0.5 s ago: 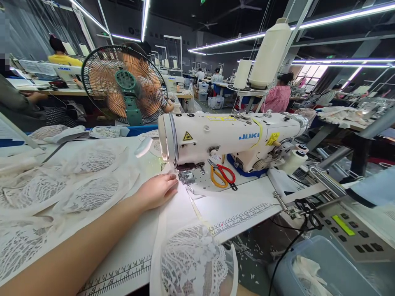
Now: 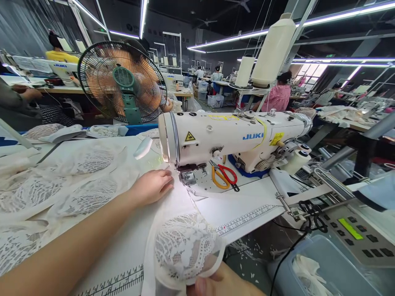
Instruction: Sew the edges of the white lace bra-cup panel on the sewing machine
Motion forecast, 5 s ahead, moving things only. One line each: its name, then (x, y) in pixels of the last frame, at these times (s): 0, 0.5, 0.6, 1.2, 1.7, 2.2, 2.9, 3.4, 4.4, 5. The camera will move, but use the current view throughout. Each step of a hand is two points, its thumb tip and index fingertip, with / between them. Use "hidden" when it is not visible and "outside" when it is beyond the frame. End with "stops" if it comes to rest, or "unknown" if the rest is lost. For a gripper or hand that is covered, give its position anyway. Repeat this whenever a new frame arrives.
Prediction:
white lace bra panel: (182, 255) (168, 244) (168, 243) (166, 232) (162, 228) (160, 231) (163, 235) (162, 230) (157, 213) (155, 212)
left hand: (171, 184)/(171, 183) (182, 197)/(184, 201) (183, 197)/(185, 201) (185, 195)/(186, 193) (182, 200)/(180, 189) (168, 214)/(183, 198) (176, 216)/(186, 215) (182, 205)/(187, 207) (167, 186)/(178, 184) (183, 203)/(177, 205)
right hand: (196, 294)/(171, 261) (188, 252)/(165, 234) (188, 244)/(164, 226) (178, 230)/(158, 214) (166, 229)/(149, 220) (199, 201)/(189, 189) (192, 208)/(193, 215) (190, 212)/(187, 211) (189, 213)/(185, 207) (190, 204)/(185, 197)

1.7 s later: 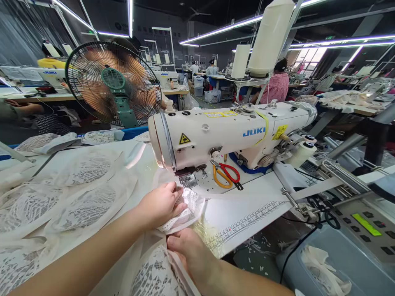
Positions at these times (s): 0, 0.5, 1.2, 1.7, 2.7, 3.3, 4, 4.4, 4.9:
white lace bra panel: (164, 238) (162, 240) (167, 244) (165, 239) (159, 220) (155, 221) (165, 219) (167, 221) (169, 217)
left hand: (184, 204)/(181, 192) (170, 220)/(185, 201) (178, 223)/(189, 220) (184, 211)/(189, 211) (167, 191)/(178, 187) (184, 210)/(178, 212) (162, 200)/(164, 200) (172, 196)/(172, 197) (168, 197)/(176, 191)
right hand: (165, 243)/(147, 233) (202, 205)/(190, 193) (194, 212)/(196, 218) (193, 217)/(190, 216) (192, 217)/(187, 211) (192, 209)/(186, 202) (184, 222)/(194, 230) (187, 217)/(195, 226) (190, 209)/(196, 213)

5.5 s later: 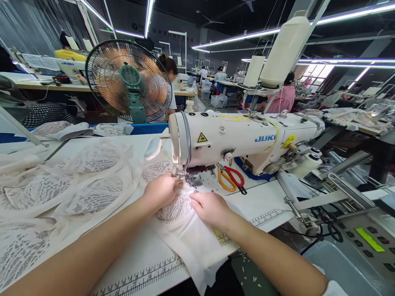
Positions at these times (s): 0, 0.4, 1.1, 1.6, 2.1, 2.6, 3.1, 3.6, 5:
white lace bra panel: (174, 208) (175, 203) (175, 190) (179, 188) (173, 180) (171, 173) (168, 165) (165, 156) (162, 151)
left hand: (172, 187)/(180, 185) (170, 226)/(170, 187) (166, 200)/(168, 171) (167, 193)/(172, 175) (186, 238)/(191, 208) (178, 223)/(188, 205) (174, 206)/(184, 197) (184, 211)/(192, 206) (179, 190)/(185, 187)
right hand: (194, 203)/(192, 207) (203, 219)/(194, 212) (200, 208)/(189, 191) (200, 209)/(196, 207) (210, 210)/(200, 211) (209, 217)/(198, 219) (207, 218)/(197, 217) (202, 210)/(194, 204) (198, 207)/(193, 200)

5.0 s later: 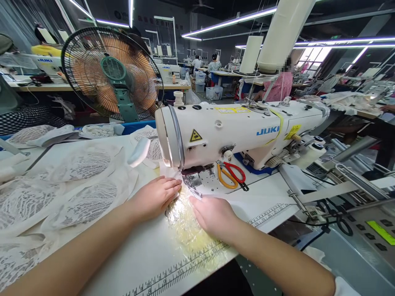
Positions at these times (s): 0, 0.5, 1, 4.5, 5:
white lace bra panel: (153, 152) (151, 156) (147, 145) stops
white lace bra panel: (51, 232) (51, 232) (22, 246) (59, 183) (59, 183)
left hand: (176, 193)/(183, 188) (164, 172)/(161, 175) (109, 203)/(106, 194) unknown
right hand: (198, 210)/(192, 202) outside outside unknown

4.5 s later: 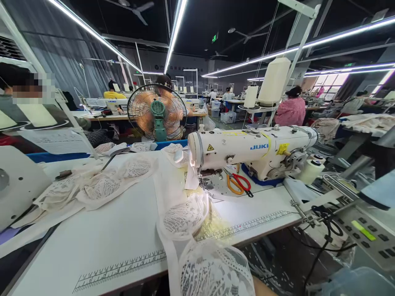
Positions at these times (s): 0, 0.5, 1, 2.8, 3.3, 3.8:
white lace bra panel: hidden (191, 231) (195, 256) (199, 227) (198, 243) (207, 257)

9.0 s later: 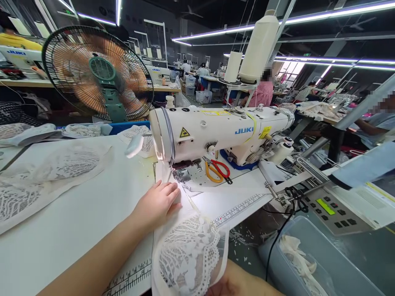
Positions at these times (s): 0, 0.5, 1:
white lace bra panel: (185, 257) (175, 247) (168, 235)
right hand: outside (207, 287)/(166, 263) (193, 248)/(164, 228)

